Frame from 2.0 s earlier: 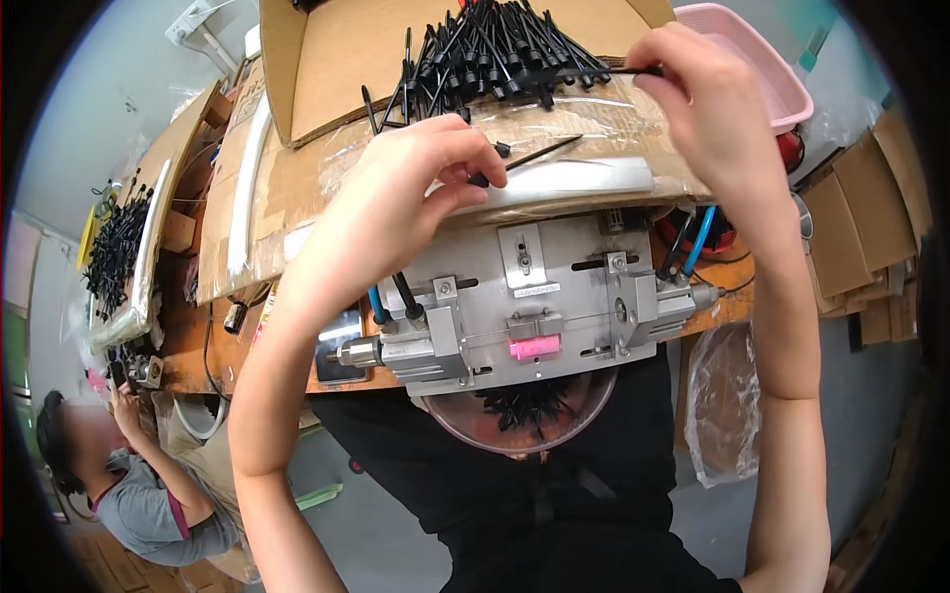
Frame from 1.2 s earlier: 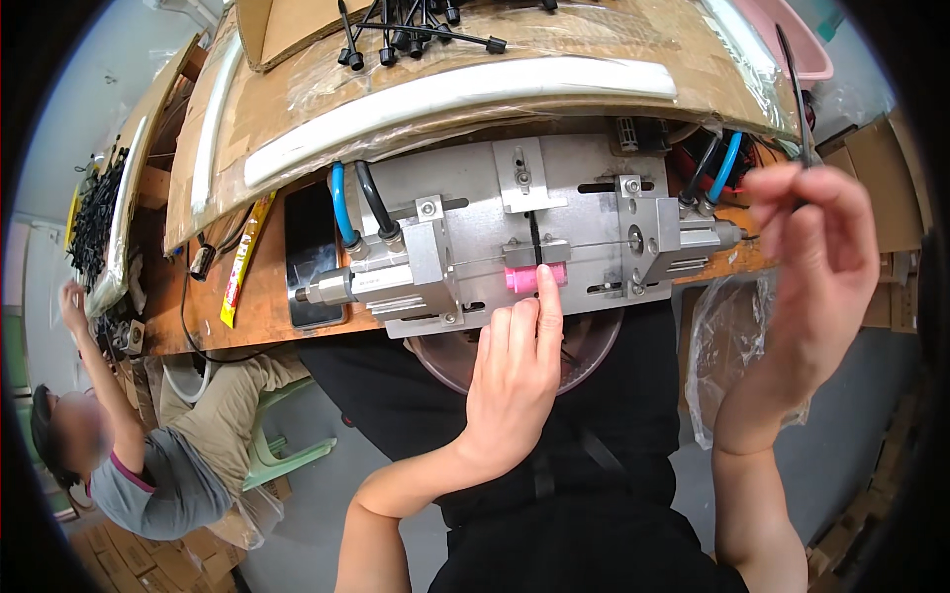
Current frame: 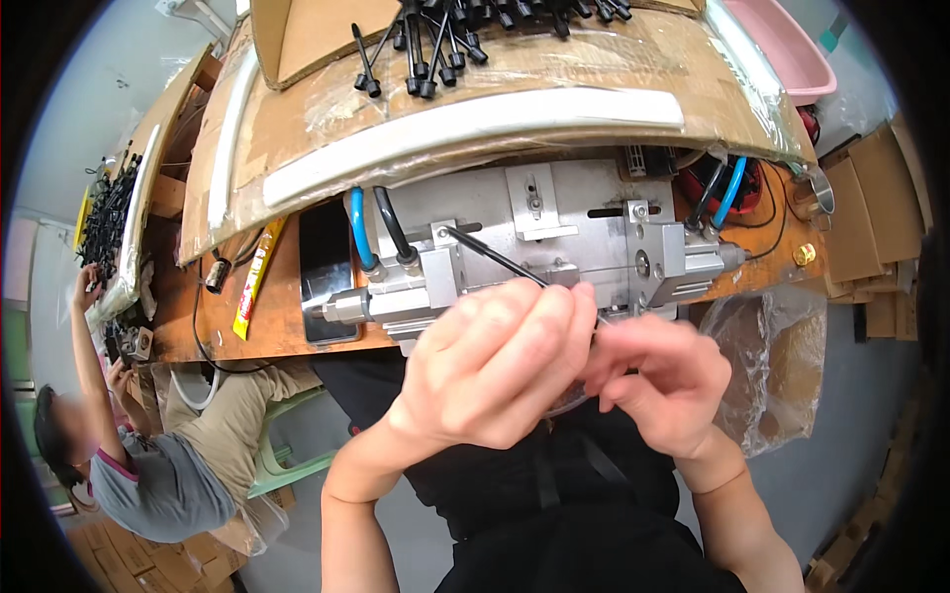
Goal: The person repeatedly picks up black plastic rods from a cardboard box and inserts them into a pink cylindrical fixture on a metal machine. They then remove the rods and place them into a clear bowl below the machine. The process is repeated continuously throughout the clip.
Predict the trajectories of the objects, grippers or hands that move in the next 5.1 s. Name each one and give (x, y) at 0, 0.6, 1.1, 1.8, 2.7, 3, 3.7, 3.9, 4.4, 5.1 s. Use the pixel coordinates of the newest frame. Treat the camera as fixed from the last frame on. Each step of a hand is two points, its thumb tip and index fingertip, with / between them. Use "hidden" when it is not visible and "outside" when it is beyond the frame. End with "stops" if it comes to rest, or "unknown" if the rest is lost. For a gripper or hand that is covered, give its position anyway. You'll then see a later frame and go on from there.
black plastic rod: hidden (413, 79) (387, 95) (550, 280) hidden hidden hidden hidden hidden hidden
black plastic rod: hidden hidden outside (808, 123) (544, 291) hidden hidden hidden hidden hidden
black plastic rod: hidden hidden hidden hidden (426, 182) (549, 286) (551, 293) (551, 293) hidden hidden
black plastic rod: hidden hidden hidden hidden hidden hidden (383, 51) (374, 101) (547, 284) hidden
left hand: (541, 348)/(587, 297) (427, 88)/(421, 71) (414, 117)/(408, 106) (548, 356)/(557, 291) (452, 303)/(445, 210) (549, 365)/(551, 299) (391, 72)/(364, 63) (389, 177)/(391, 145) (534, 363)/(553, 294) (352, 96)/(363, 67)
right hand: (588, 387)/(599, 311) (732, 54)/(726, 28) (727, 24)/(713, 14) (832, 201)/(811, 157) (579, 290)/(573, 242) (549, 33)/(569, 33) (546, 24)/(559, 18) (584, 43)/(586, 34) outside (560, 360)/(552, 307)

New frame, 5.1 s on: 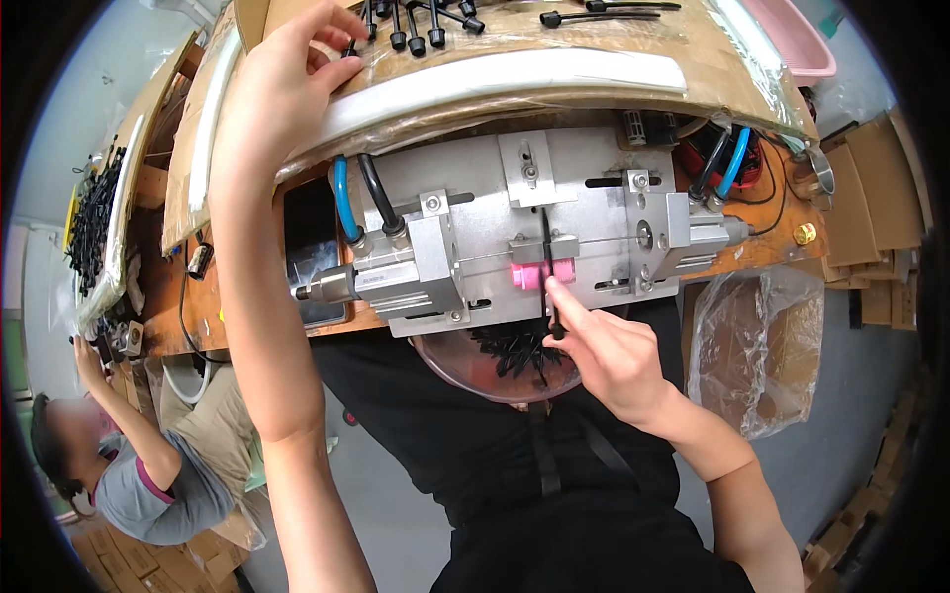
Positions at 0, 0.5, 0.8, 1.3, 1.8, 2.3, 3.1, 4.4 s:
black plastic rod: (548, 264) (551, 289) hidden hidden hidden hidden hidden hidden
black plastic rod: (353, 40) (471, 165) (541, 257) (540, 257) hidden hidden hidden hidden
black plastic rod: (598, 16) (590, 14) (637, 92) (695, 287) (551, 266) hidden hidden hidden
black plastic rod: hidden (348, 8) (348, 8) (348, 8) (269, 72) (551, 264) hidden hidden
black plastic rod: hidden hidden hidden (630, 8) (630, 8) (600, 124) (553, 263) hidden
left hand: (347, 63)/(359, 35) outside (532, 355)/(540, 287) (528, 337)/(546, 260) (263, 114)/(267, 96) (535, 354)/(553, 281) (498, 35)/(468, 15) (540, 336)/(550, 264)
right hand: (563, 338)/(555, 280) (586, 15)/(596, 2) (672, 9)/outside (661, 298)/(693, 238) (546, 338)/(548, 274) (620, 1)/outside (547, 336)/(554, 275) unknown

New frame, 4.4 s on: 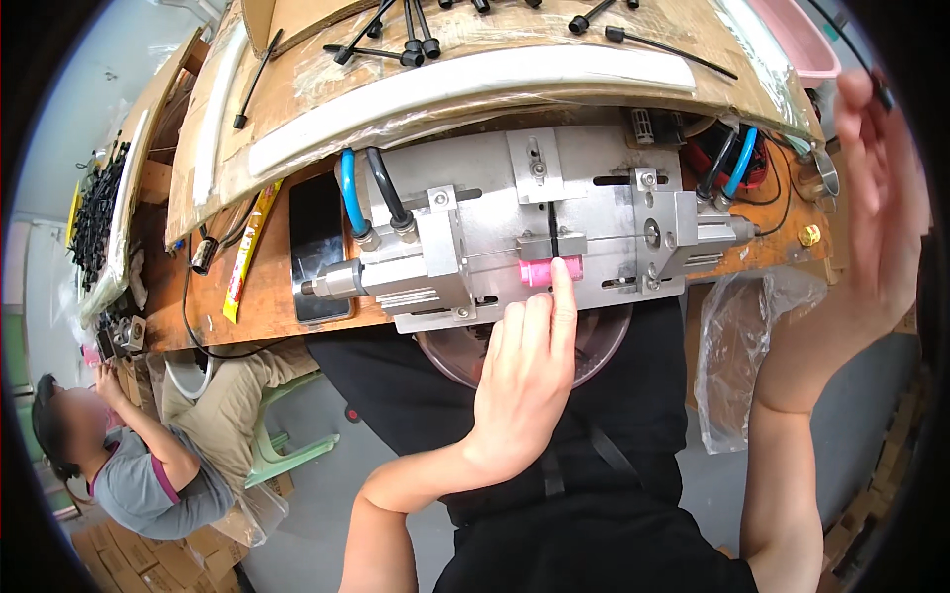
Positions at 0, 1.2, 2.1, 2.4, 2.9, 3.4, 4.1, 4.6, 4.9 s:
black plastic rod: (258, 79) (553, 266) hidden hidden hidden hidden hidden hidden hidden
black plastic rod: (671, 50) (626, 19) (557, 261) (562, 261) (562, 261) hidden hidden hidden hidden
black plastic rod: hidden hidden hidden hidden (458, 112) (562, 248) hidden hidden hidden
black plastic rod: hidden hidden hidden hidden hidden (832, 88) (557, 261) hidden hidden
black plastic rod: hidden hidden hidden hidden (403, 23) (403, 23) (360, 17) (555, 258) hidden
black plastic rod: hidden hidden hidden hidden hidden (729, 40) (729, 40) (773, 95) (799, 138)
left hand: (545, 335)/(555, 261) (542, 349)/(558, 278) (454, 41)/(436, 39) (454, 72)/(469, 41) (491, 246)/(462, 163) (554, 330)/(564, 259) (314, 59)/(327, 19) (551, 338)/(562, 273) (561, 335)/(562, 260)

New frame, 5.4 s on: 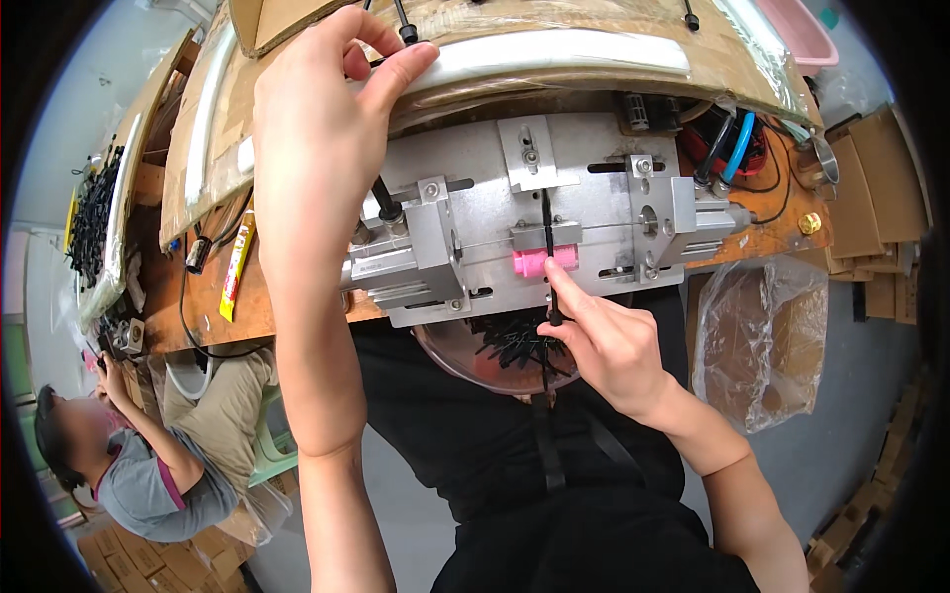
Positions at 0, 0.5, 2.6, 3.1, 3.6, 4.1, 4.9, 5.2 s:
black plastic rod: (376, 62) (435, 149) hidden hidden hidden hidden hidden hidden
black plastic rod: hidden hidden (374, 47) (543, 245) (549, 270) hidden hidden hidden
black plastic rod: hidden hidden hidden hidden (567, 266) (548, 253) hidden hidden
left hand: (419, 58)/(381, 55) (472, 266)/(477, 203) (336, 108)/(346, 71) (553, 329)/(552, 259) (537, 11)/outside (526, 28)/(517, 19) (540, 336)/(551, 262) (533, 346)/(540, 266)
right hand: (542, 324)/(549, 255) (692, 29)/(673, 7) unknown

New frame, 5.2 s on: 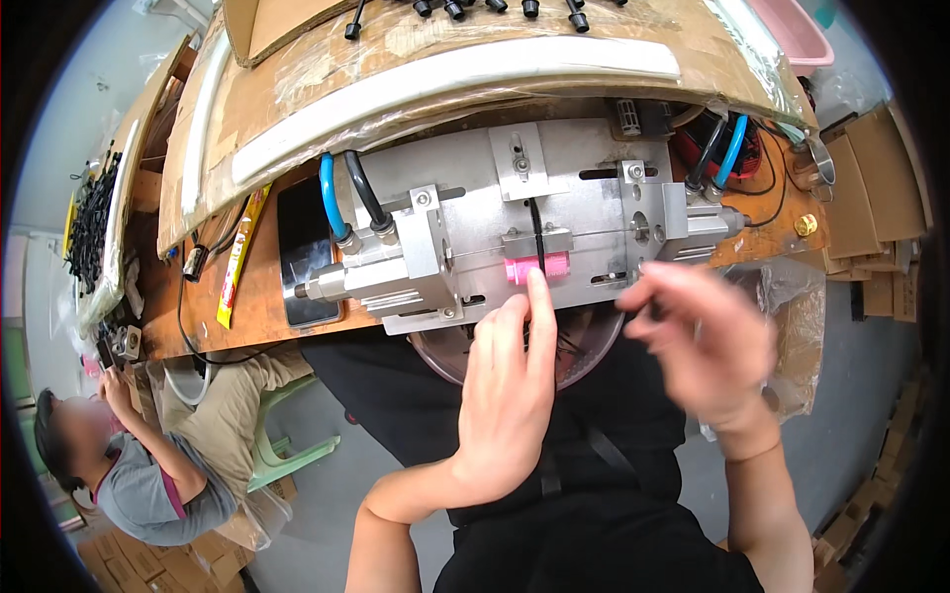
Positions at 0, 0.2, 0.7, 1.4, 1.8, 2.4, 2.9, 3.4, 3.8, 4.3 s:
black plastic rod: (540, 255) (551, 280) hidden hidden hidden hidden hidden hidden hidden hidden
black plastic rod: (652, 301) (561, 271) (545, 258) hidden hidden hidden hidden hidden hidden hidden
black plastic rod: hidden hidden hidden (782, 3) (792, 116) (548, 257) (543, 267) hidden hidden hidden
black plastic rod: hidden hidden hidden hidden hidden hidden (512, 231) (536, 251) hidden hidden
black plastic rod: hidden hidden hidden hidden hidden hidden hidden (722, 138) (547, 257) (552, 259)
left hand: (532, 352)/(541, 271) (517, 364)/(523, 286) (506, 118)/(527, 41) (526, 344)/(537, 269) (532, 338)/(546, 256) outside (518, 330)/(529, 249) (531, 332)/(545, 252) outside (416, 101)/(457, 52)
right hand: (650, 316)/(666, 246) (568, 339)/(566, 282) (638, 212)/(614, 151) (796, 32)/outside (733, 277)/(752, 194) (552, 335)/(549, 268) outside (677, 255)/(690, 196) (554, 330)/(549, 270) (650, 16)/outside

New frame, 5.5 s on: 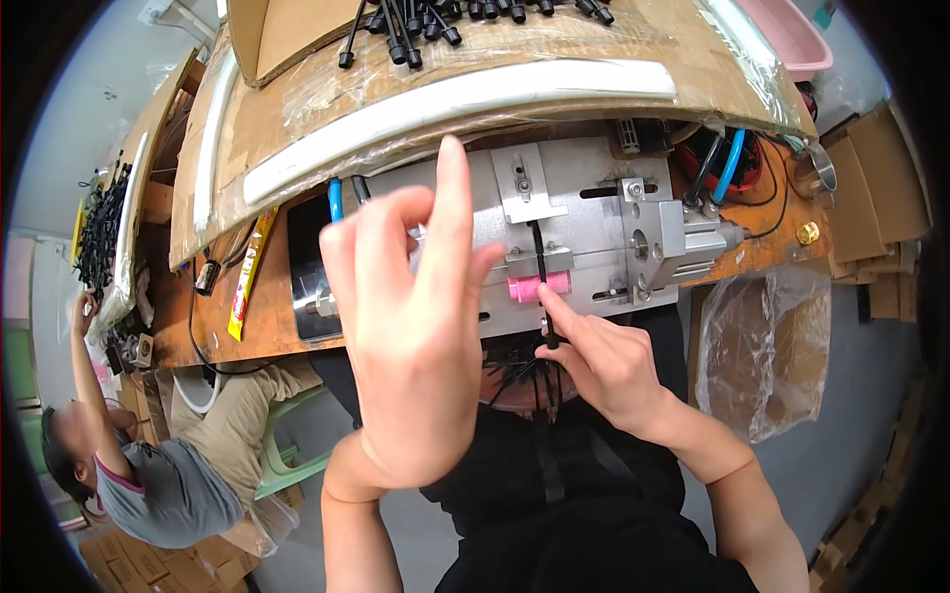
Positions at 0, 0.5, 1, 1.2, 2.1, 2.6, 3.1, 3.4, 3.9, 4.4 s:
black plastic rod: hidden outside outside outside (537, 280) (537, 280) hidden hidden hidden hidden
black plastic rod: hidden hidden hidden hidden (441, 38) (498, 169) (541, 269) (543, 285) hidden hidden
black plastic rod: hidden hidden hidden hidden hidden hidden (772, 73) (557, 285) (537, 280) hidden
black plastic rod: hidden hidden hidden hidden hidden hidden hidden hidden (448, 124) (548, 268)
left hand: (463, 232)/(462, 130) (440, 29)/(452, 10) (512, 354)/(524, 280) (534, 348)/(545, 277) (467, 56)/(447, 45) (504, 277)/(516, 225) (540, 350)/(550, 279) (454, 85)/(441, 46) (474, 262)/(476, 160) (547, 348)/(554, 281)
right hand: (546, 348)/(544, 282) (602, 10)/outside outside (805, 12)/outside (573, 317)/(560, 259) outside (758, 188)/(762, 132) (561, 353)/(563, 294) (626, 104)/(613, 64) (694, 23)/outside

